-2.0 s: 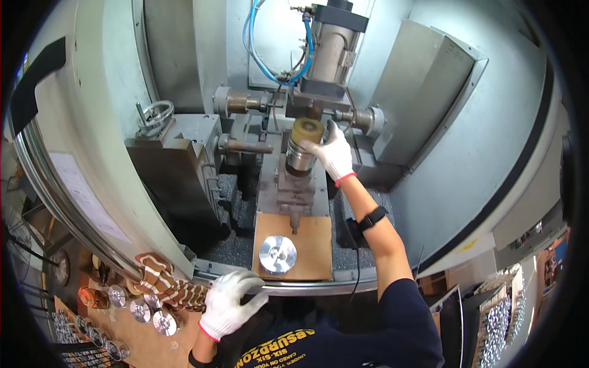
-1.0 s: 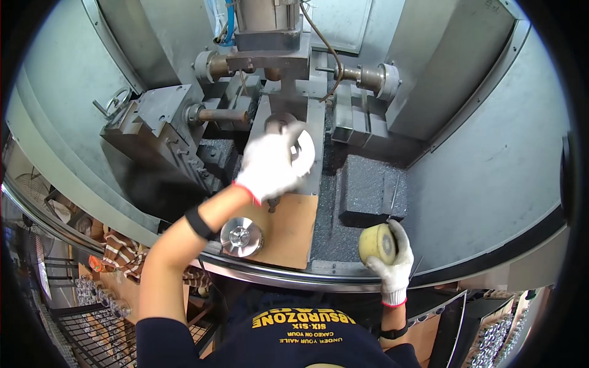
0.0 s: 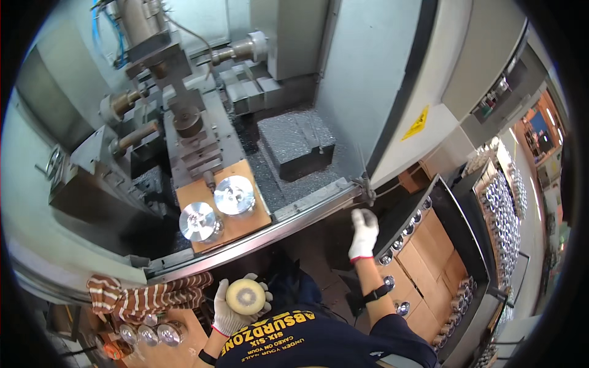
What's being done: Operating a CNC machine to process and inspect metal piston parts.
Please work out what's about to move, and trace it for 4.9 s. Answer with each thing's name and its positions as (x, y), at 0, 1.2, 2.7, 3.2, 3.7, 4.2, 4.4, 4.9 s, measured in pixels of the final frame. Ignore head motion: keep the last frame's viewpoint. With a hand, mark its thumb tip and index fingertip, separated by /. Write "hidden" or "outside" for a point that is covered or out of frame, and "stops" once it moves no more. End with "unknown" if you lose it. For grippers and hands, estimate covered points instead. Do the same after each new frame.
yellow round clamping cap: (246, 296) (178, 272) (165, 257) (168, 259) (186, 260) (245, 234) (243, 237) (199, 106)
shiny metal piston: (200, 223) (200, 223) (181, 109) (183, 111) (180, 106) stops
air blow gun with hose: (365, 189) (338, 169) hidden hidden (365, 184) stops
left hand: (222, 277)/(253, 277) (147, 269)/(165, 249) (142, 257)/(154, 235) (144, 259)/(156, 236) (165, 259)/(181, 241) (159, 309)/(164, 296) (161, 311)/(163, 298) (201, 254)/(198, 250)
right hand: (355, 210)/(359, 210) (333, 169)/(340, 161) (176, 113)/(177, 85) (170, 110)/(171, 92) (198, 276)/(161, 233) (243, 199)/(218, 228) (241, 210)/(224, 223) (191, 125)/(200, 83)

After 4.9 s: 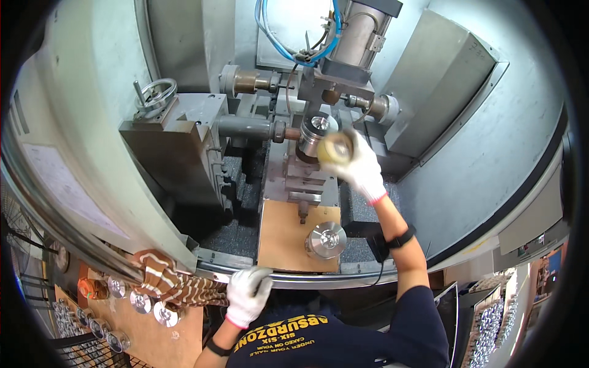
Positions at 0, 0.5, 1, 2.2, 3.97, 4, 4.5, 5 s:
yellow round clamping cap: (335, 150) (322, 115) (313, 94) stops
shiny metal piston: (326, 241) (326, 241) (326, 241) (295, 341) (136, 352) stops
shiny metal piston: (167, 313) (167, 313) (167, 313) (167, 313) (169, 311) (169, 311) outside (251, 328)
left hand: (269, 279)/(267, 274) (281, 263)/(271, 260) (268, 260)/(264, 251) (305, 367)/(267, 327) outside outside outside/(197, 362) (221, 344)/(239, 312)
right hand: (326, 167)/(347, 131) (316, 124)/(333, 102) (470, 266)/(461, 271) (358, 296)/(362, 308) (176, 319)/(161, 297) (176, 319)/(160, 297) outside/(184, 355) (260, 338)/(246, 291)

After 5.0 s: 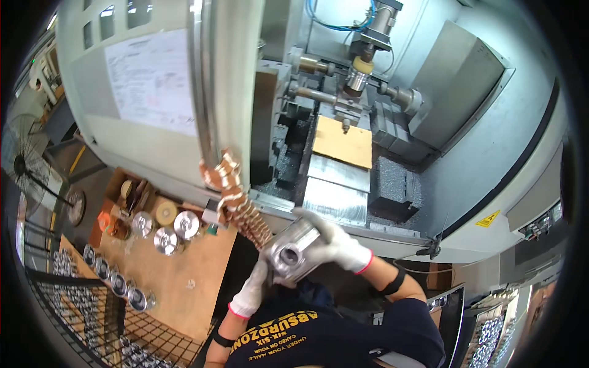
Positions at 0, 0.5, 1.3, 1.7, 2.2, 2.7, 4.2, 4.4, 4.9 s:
shiny metal piston: (294, 250) (332, 132) stops
shiny metal piston: hidden hidden (419, 307) (419, 307) (419, 307) (412, 307) (223, 350) (209, 338) (201, 279)
left hand: (262, 262)/(281, 242) (303, 203)/(290, 197) (292, 191)/(283, 186) (307, 250)/(306, 234) (341, 326)/(343, 315) (329, 348)/(324, 337) (201, 354)/(224, 338) (189, 341)/(200, 325) (218, 306)/(206, 303)
right hand: (305, 258)/(296, 213) (323, 134)/(341, 120) (335, 288)/(347, 270) (363, 343)/(366, 339) (397, 326)/(395, 326) (400, 310)/(400, 304) (236, 329)/(227, 324) (219, 321)/(215, 313) (195, 278)/(200, 266)

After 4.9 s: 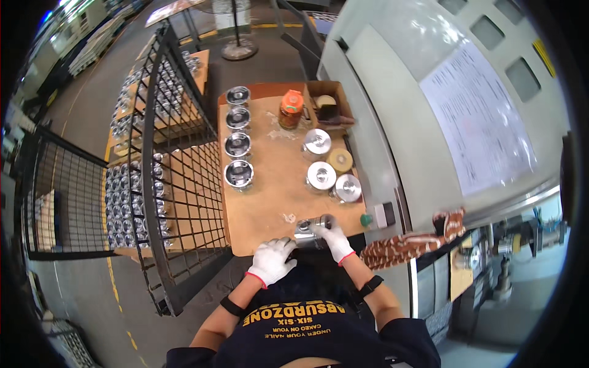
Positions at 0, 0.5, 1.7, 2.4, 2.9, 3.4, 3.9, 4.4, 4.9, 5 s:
shiny metal piston: (239, 174) (239, 174) (263, 200) (360, 196) (316, 253) (272, 300) (238, 331) (171, 290) (182, 249) (189, 246)
shiny metal piston: (313, 232) (321, 209) stops
shiny metal piston: (237, 145) (237, 145) (259, 167) (316, 168) (283, 223) (251, 274) (225, 313) (165, 265) (185, 229) (194, 226)
shiny metal piston: (237, 119) (237, 119) (237, 119) (239, 129) (262, 177) (273, 322) (208, 351) (154, 328) (149, 273) (155, 254)
shiny metal piston: (238, 97) (238, 97) (238, 97) (237, 100) (238, 146) (247, 298) (177, 348) (132, 331) (133, 250) (143, 231)
left hand: (298, 260)/(290, 247) (268, 270)/(261, 260) (214, 166)/(214, 162) (235, 116)/(242, 105) (251, 163)/(251, 153) (264, 310)/(261, 300) (192, 348)/(187, 346) (144, 331)/(140, 328) (146, 263)/(142, 254) (153, 244)/(150, 234)
right hand: (311, 225)/(316, 219) (313, 216)/(327, 191) (267, 181)/(269, 171) (342, 207)/(339, 207) unknown

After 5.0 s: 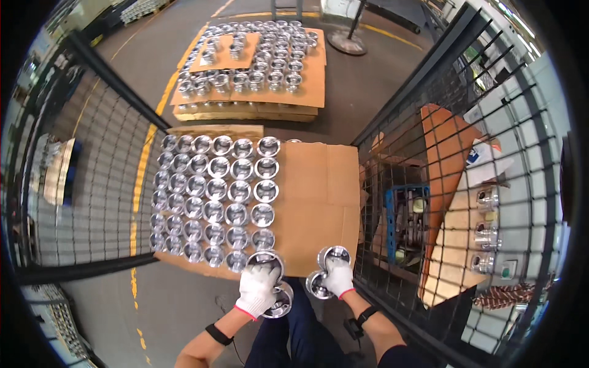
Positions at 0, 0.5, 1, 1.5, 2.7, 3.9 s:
shiny metal piston: (319, 284) (320, 276) (323, 266) (319, 208) (312, 176) hidden
shiny metal piston: (334, 259) (336, 254) (340, 244) (324, 185) (315, 155) hidden
shiny metal piston: (276, 299) (293, 192) (286, 176) (288, 172) (288, 172) hidden
shiny metal piston: (264, 267) (293, 163) (290, 150) (292, 150) (292, 150) hidden
left hand: (278, 287)/(276, 272) (295, 178)/(298, 171) (288, 162)/(294, 155) (264, 246)/(261, 223) (228, 339)/(219, 332) (275, 333)/(273, 324)
right hand: (323, 277)/(328, 267) (327, 272)/(331, 263) (330, 264)/(335, 256) (321, 201)/(319, 192) (307, 185)/(308, 181) outside

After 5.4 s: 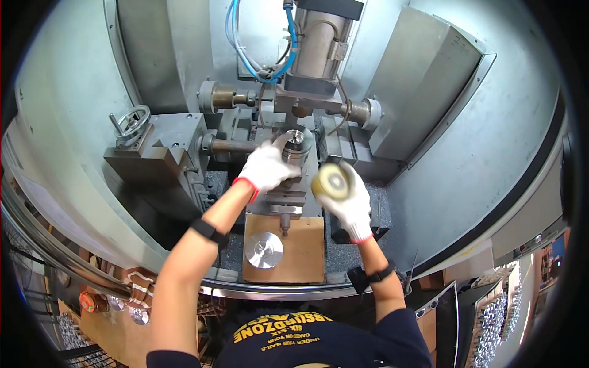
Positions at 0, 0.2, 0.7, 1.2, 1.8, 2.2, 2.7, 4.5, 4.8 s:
yellow round clamping cap: (331, 182) (361, 237) (385, 269) (385, 297) (307, 330) (262, 336) (229, 310) (213, 285) (213, 285)
shiny metal piston: (294, 147) (297, 145) (320, 223) (311, 252) (305, 251) stops
shiny metal piston: (264, 250) (264, 250) (264, 250) (264, 250) (264, 250) (264, 250) (264, 250) (289, 151) (289, 151)
air blow gun with hose: (408, 281) (408, 281) (408, 281) (408, 281) (402, 279) (401, 249) (371, 243) hidden hidden
left hand: (297, 173)/(285, 136) (300, 167)/(298, 125) (319, 241)/(326, 205) (327, 276)/(319, 236) (287, 313)/(314, 314) (236, 320)/(267, 315) (202, 288)/(235, 286) (188, 273)/(212, 262) (189, 272)/(213, 262)
right hand: (317, 196)/(344, 165) (349, 251)/(371, 219) (375, 281)/(394, 251) (371, 313)/(394, 277) (391, 282)/(397, 277) (384, 251)/(388, 230) (364, 242)/(372, 231) (280, 151)/(289, 121) (278, 146)/(284, 123)

